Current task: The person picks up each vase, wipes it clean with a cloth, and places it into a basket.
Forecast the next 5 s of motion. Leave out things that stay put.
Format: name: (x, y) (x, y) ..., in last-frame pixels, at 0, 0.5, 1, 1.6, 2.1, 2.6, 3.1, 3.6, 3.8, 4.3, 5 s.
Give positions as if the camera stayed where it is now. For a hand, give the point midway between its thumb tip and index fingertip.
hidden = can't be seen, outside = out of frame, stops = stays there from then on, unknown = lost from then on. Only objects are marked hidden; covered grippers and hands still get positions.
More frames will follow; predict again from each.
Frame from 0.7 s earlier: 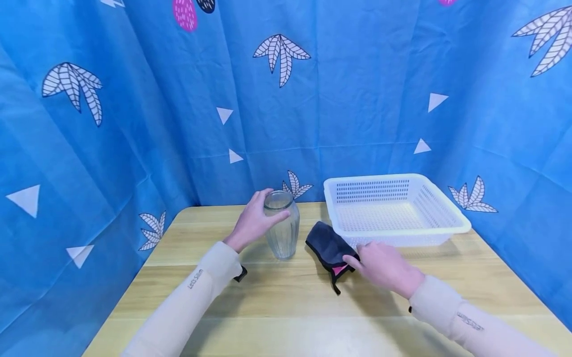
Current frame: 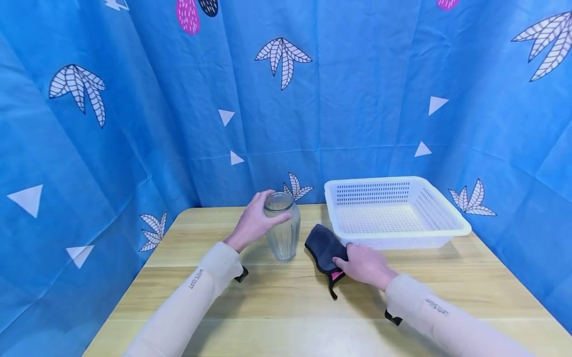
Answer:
dark gray and pink cloth: (327, 252) (318, 257) (321, 219) (304, 215) (303, 217) (302, 217) (300, 219) (303, 241) (303, 249) (306, 242) (303, 218)
right hand: (338, 263) (323, 259) (325, 226) (304, 223) (299, 210) (298, 211) (302, 211) (300, 233) (300, 242) (304, 229) (303, 209)

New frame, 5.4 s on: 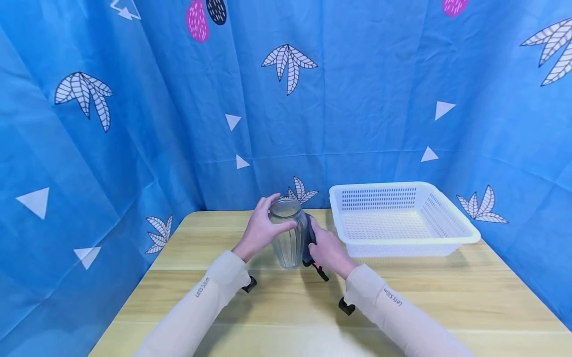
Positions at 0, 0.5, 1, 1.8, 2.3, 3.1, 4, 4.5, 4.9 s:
dark gray and pink cloth: (309, 241) (307, 255) (310, 243) (308, 225) (311, 257) (309, 227) (310, 240) (311, 257) (312, 241)
right hand: (306, 229) (302, 241) (309, 231) (310, 220) (308, 245) (309, 215) (308, 232) (308, 243) (311, 228)

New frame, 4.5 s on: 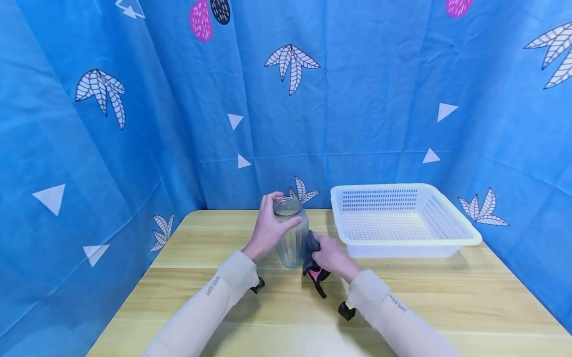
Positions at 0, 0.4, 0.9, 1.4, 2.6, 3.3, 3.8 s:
dark gray and pink cloth: (312, 258) (314, 241) (312, 227) (314, 249) (311, 227) (311, 255) (312, 259)
right hand: (309, 243) (312, 228) (310, 218) (309, 237) (309, 215) (308, 241) (307, 243)

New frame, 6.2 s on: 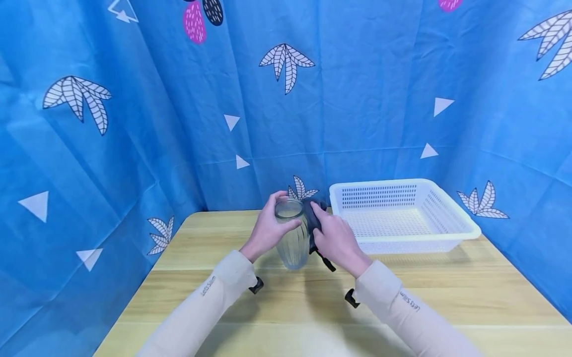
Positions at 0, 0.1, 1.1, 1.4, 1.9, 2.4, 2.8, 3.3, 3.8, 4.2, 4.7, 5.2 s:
dark gray and pink cloth: (314, 226) (313, 225) (316, 259) (317, 242) (314, 225) (314, 252) (314, 260) (317, 251) (316, 228) (314, 234) (314, 256) (315, 258)
right hand: (310, 215) (310, 213) (310, 241) (313, 227) (312, 214) (310, 238) (309, 244) (312, 234) (313, 215) (313, 218) (309, 241) (310, 242)

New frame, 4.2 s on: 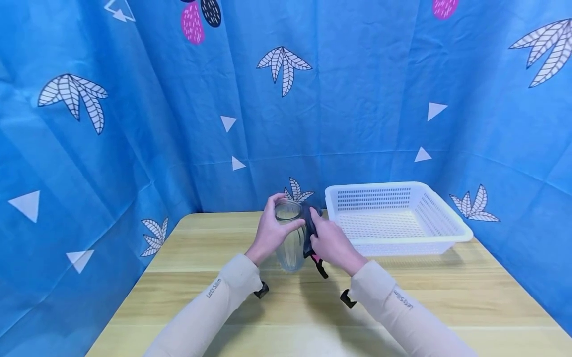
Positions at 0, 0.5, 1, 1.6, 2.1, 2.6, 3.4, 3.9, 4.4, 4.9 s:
dark gray and pink cloth: (310, 235) (309, 258) (310, 260) (311, 237) (308, 233) (308, 259) (309, 255) (309, 232) (309, 234) (308, 256)
right hand: (308, 220) (305, 242) (306, 243) (309, 221) (308, 221) (305, 244) (306, 237) (307, 217) (306, 221) (304, 241)

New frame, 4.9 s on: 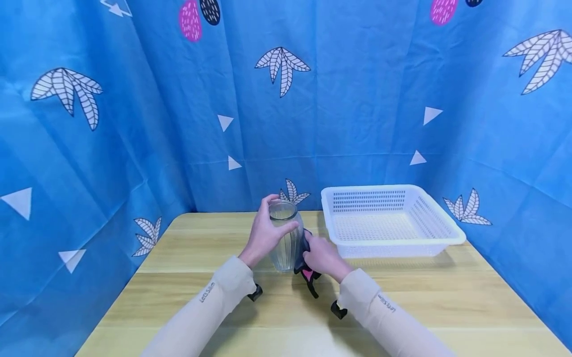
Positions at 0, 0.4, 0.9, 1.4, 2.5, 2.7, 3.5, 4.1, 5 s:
dark gray and pink cloth: (304, 257) (304, 263) (305, 253) (305, 226) (304, 261) (304, 256) (306, 239) (303, 264) (306, 237)
right hand: (300, 242) (300, 247) (301, 236) (302, 216) (300, 245) (300, 240) (304, 224) (300, 248) (304, 222)

